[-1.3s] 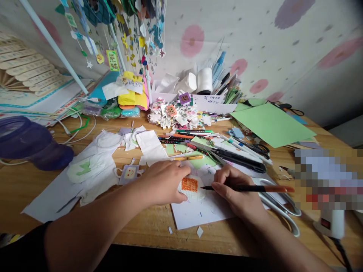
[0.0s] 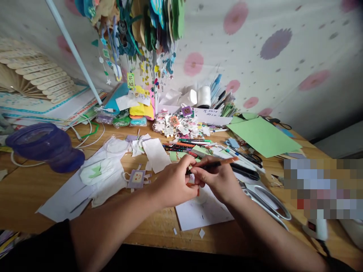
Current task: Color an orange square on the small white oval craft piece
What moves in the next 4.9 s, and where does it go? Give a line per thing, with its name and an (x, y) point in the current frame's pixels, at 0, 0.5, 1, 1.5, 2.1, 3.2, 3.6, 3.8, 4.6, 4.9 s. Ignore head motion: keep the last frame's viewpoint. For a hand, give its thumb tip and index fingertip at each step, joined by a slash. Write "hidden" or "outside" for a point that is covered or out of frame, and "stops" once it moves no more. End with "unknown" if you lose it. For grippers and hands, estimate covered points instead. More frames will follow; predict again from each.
white oval craft piece with orange square: (199, 198) (199, 198) (199, 198) (199, 198) (199, 198) (193, 189) (197, 190) (195, 190) stops
black dotted pen with pink and orange ends: (211, 165) (190, 156) (185, 160) stops
black dotted pen with dark ends: hidden hidden hidden (222, 165) (243, 184) (234, 183) (238, 179) (233, 182) (229, 183) (222, 185)
left hand: (196, 185)/(197, 169) (182, 156)/(179, 148) (177, 154)/(181, 152) (198, 173)/(197, 172) (186, 168)/(192, 172) (191, 201)/(192, 181) (193, 189)/(198, 172) (190, 196)/(194, 177) (188, 198)/(191, 182) (189, 198)/(191, 182)
right hand: (192, 172)/(196, 170) (198, 147)/(200, 149) (202, 141)/(204, 140) (204, 169)/(200, 166) (229, 183)/(224, 181) (213, 184)/(221, 187) (218, 178)/(224, 180) (213, 182)/(218, 185) (205, 186)/(211, 188) (203, 185)/(209, 188)

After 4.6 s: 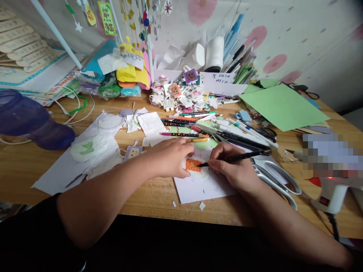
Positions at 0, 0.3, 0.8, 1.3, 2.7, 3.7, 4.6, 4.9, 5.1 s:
black dotted pen with dark ends: (235, 158) (227, 160) (227, 159) (235, 156) (234, 156) (231, 166) (188, 133) (182, 133) (182, 133)
left hand: (188, 173)/(191, 158) (188, 174)/(191, 157) (188, 173)/(191, 157) (187, 173)/(190, 158) (201, 178)/(210, 148) (199, 163)/(202, 155) (175, 132)/(178, 131) (176, 130)/(179, 133) (180, 132)/(182, 132)
right hand: (206, 161)/(213, 163) (205, 161)/(211, 163) (204, 161)/(210, 163) (209, 157)/(216, 160) (216, 158)/(220, 157) (201, 161)/(208, 162) (233, 126)/(235, 126) (234, 130)/(233, 131) (232, 129)/(233, 133)

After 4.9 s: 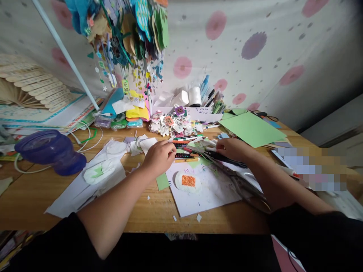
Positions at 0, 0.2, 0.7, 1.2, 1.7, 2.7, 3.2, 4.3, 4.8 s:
thick white marker: hidden hidden (198, 159) (208, 159) (226, 169) (232, 177) (231, 177) (231, 175) (231, 174)
left hand: (172, 153)/(175, 155) (175, 155)/(178, 155) (184, 160)/(184, 158) (193, 168)/(190, 165) (200, 175)/(195, 182) (190, 198)/(191, 176) (189, 194)/(188, 178) stops
right hand: (218, 150)/(218, 152) (216, 150)/(218, 153) (203, 160)/(203, 152) (201, 152)/(194, 159) (201, 167)/(199, 173) (210, 182)/(214, 183) (207, 181)/(213, 185) (207, 179)/(213, 182) (207, 177)/(213, 182)

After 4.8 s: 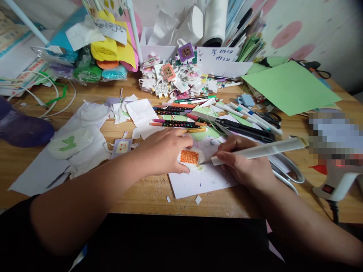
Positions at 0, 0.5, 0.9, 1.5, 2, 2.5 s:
thick white marker: (257, 152) (258, 151) (253, 153) (252, 148) (252, 146) (251, 145)
right hand: (215, 154)/(222, 160) (216, 153)/(223, 158) (214, 150)/(223, 157) (215, 145)/(223, 152) (215, 142)/(223, 150) (215, 139)/(222, 148)

